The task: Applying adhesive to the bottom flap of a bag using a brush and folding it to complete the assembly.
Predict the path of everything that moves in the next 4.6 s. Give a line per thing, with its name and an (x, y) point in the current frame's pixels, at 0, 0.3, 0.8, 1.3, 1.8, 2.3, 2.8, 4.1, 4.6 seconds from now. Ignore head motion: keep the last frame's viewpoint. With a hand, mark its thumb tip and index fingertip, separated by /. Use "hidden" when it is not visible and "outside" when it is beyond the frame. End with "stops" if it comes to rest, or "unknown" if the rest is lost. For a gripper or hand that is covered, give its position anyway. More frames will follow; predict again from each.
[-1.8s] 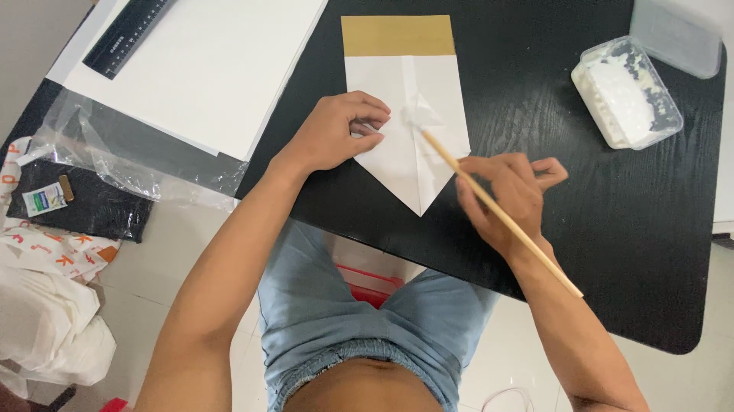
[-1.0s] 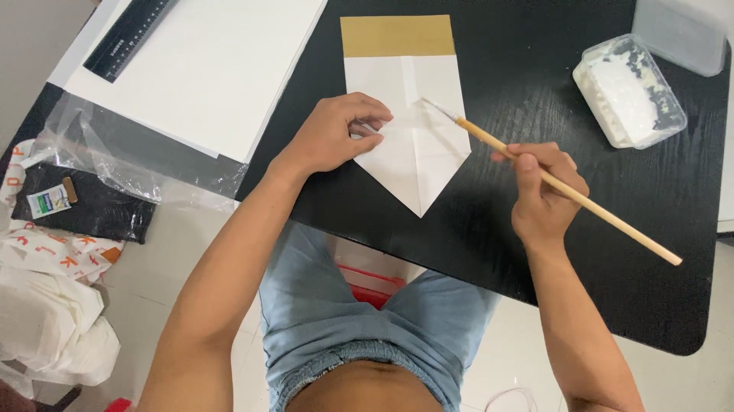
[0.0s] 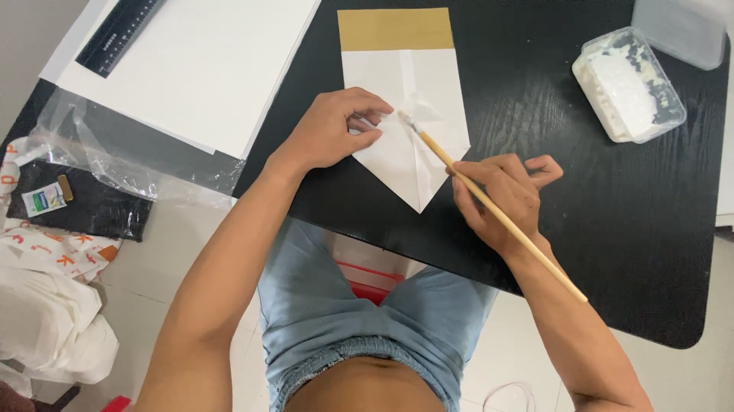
wooden-handled glue brush: (494, 207) (496, 207) (484, 210) (490, 206) (533, 202) (617, 116) (603, 55) (585, 66) (577, 75)
right hand: (451, 170)/(454, 167) (454, 170)/(457, 166) (445, 178)/(445, 170) (452, 170)/(452, 158) (497, 163)/(498, 155) (587, 105)/(585, 101) (546, 61)/(542, 62) (528, 77)/(523, 81) (521, 78)/(516, 75)

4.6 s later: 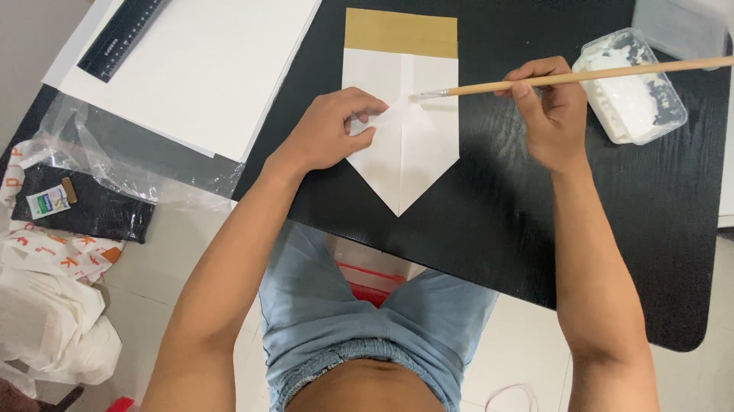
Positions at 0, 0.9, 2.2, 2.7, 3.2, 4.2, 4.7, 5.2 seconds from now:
wooden-handled glue brush: (573, 78) (576, 79) (577, 88) (590, 123) (541, 183) (499, 201) (499, 197) (503, 191)
right hand: (518, 82)/(513, 78) (517, 84)/(514, 84) (520, 87)/(519, 81) (536, 108)/(531, 97) (501, 155)/(498, 150) (456, 174)/(456, 168) (451, 172)/(457, 165) (460, 163)/(460, 152)

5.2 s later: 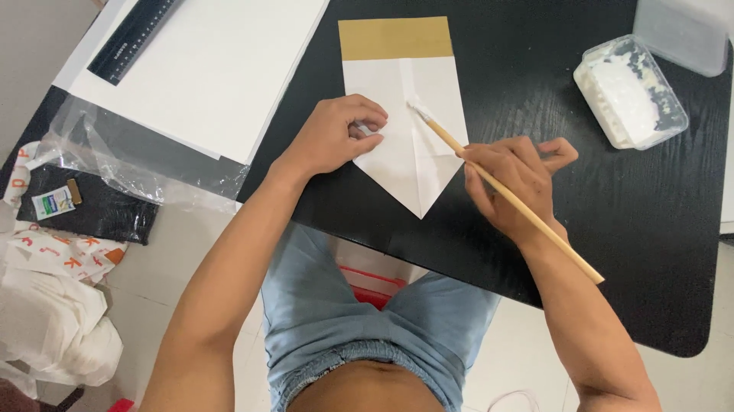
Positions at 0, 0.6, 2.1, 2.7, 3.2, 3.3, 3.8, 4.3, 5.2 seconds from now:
wooden-handled glue brush: (506, 192) (499, 198) (569, 157) (584, 163) (583, 166) (591, 167) (568, 176) (511, 193) (502, 202)
right hand: (463, 164)/(463, 154) (455, 174)/(459, 170) (513, 128)/(506, 130) (515, 133)/(505, 138) (513, 135)/(504, 141) (524, 135)/(510, 141) (514, 146)/(506, 149) (458, 165)/(458, 160) (452, 166)/(448, 169)

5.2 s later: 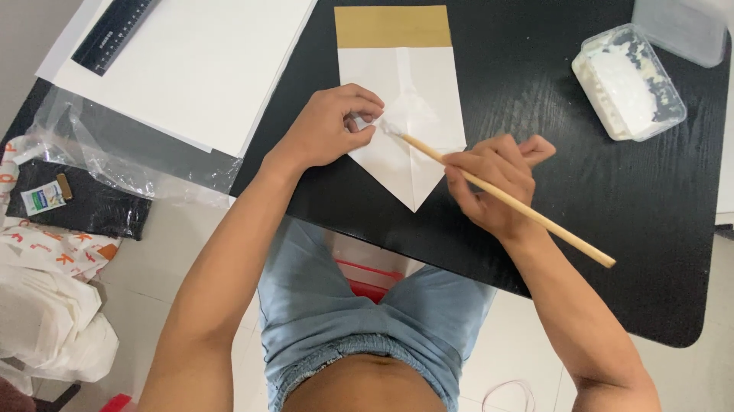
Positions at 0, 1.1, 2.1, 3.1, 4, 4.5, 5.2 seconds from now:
wooden-handled glue brush: (500, 195) (511, 177) (506, 181) (571, 150) (572, 157) (580, 160) (691, 96)
right hand: (449, 158)/(445, 161) (462, 139)/(460, 136) (453, 151)/(447, 150) (510, 118)/(504, 120) (515, 123)/(501, 127) (527, 134)/(515, 140) (714, 107)/(694, 104)

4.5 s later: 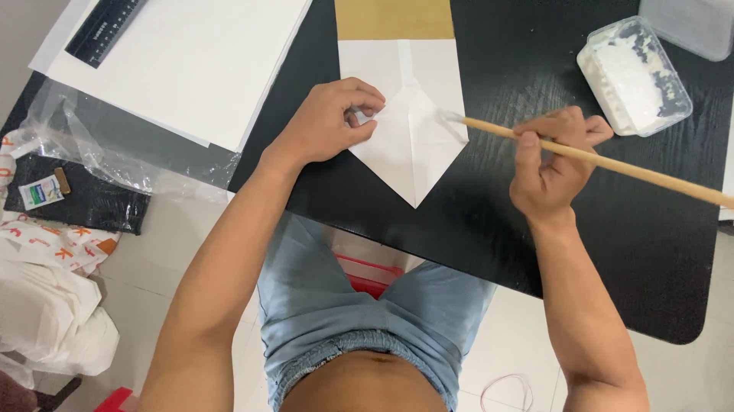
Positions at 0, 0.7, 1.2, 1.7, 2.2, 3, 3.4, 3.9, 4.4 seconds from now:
wooden-handled glue brush: (588, 158) (701, 90) (690, 137) (676, 158) stops
left hand: (374, 123)/(381, 113) (374, 122)/(383, 113) (376, 123)/(384, 113) (374, 124)/(382, 113) (372, 126)/(379, 111) (373, 124)/(382, 110) (373, 123)/(387, 106) (375, 121)/(392, 119) (379, 126)/(391, 132)
right hand: (530, 129)/(518, 135) (722, 101)/(701, 99) (681, 129)/(686, 129) (631, 160)/(622, 156) (464, 141)/(476, 106) (440, 131)/(435, 107) (436, 127)/(430, 106) (433, 130)/(424, 125) (434, 132)/(427, 130)

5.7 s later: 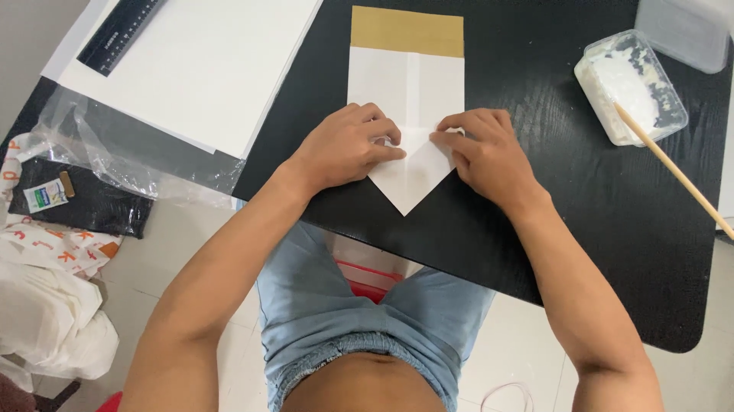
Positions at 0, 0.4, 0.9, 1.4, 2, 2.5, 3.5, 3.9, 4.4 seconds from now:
left hand: (388, 143)/(398, 155) (381, 127)/(381, 136) (390, 152)/(396, 158) (392, 152)/(398, 162) (393, 156)/(397, 162) (388, 144)/(391, 149) (391, 156)/(399, 157) (388, 208)/(388, 202) (385, 221)/(391, 214)
right hand: (455, 138)/(439, 143) (438, 150)/(420, 159) (440, 151)/(418, 160) (439, 156)/(418, 162) (433, 159)/(419, 163) (447, 154)/(423, 156) (442, 170)/(421, 159) (447, 205)/(430, 191) (428, 224)/(405, 220)

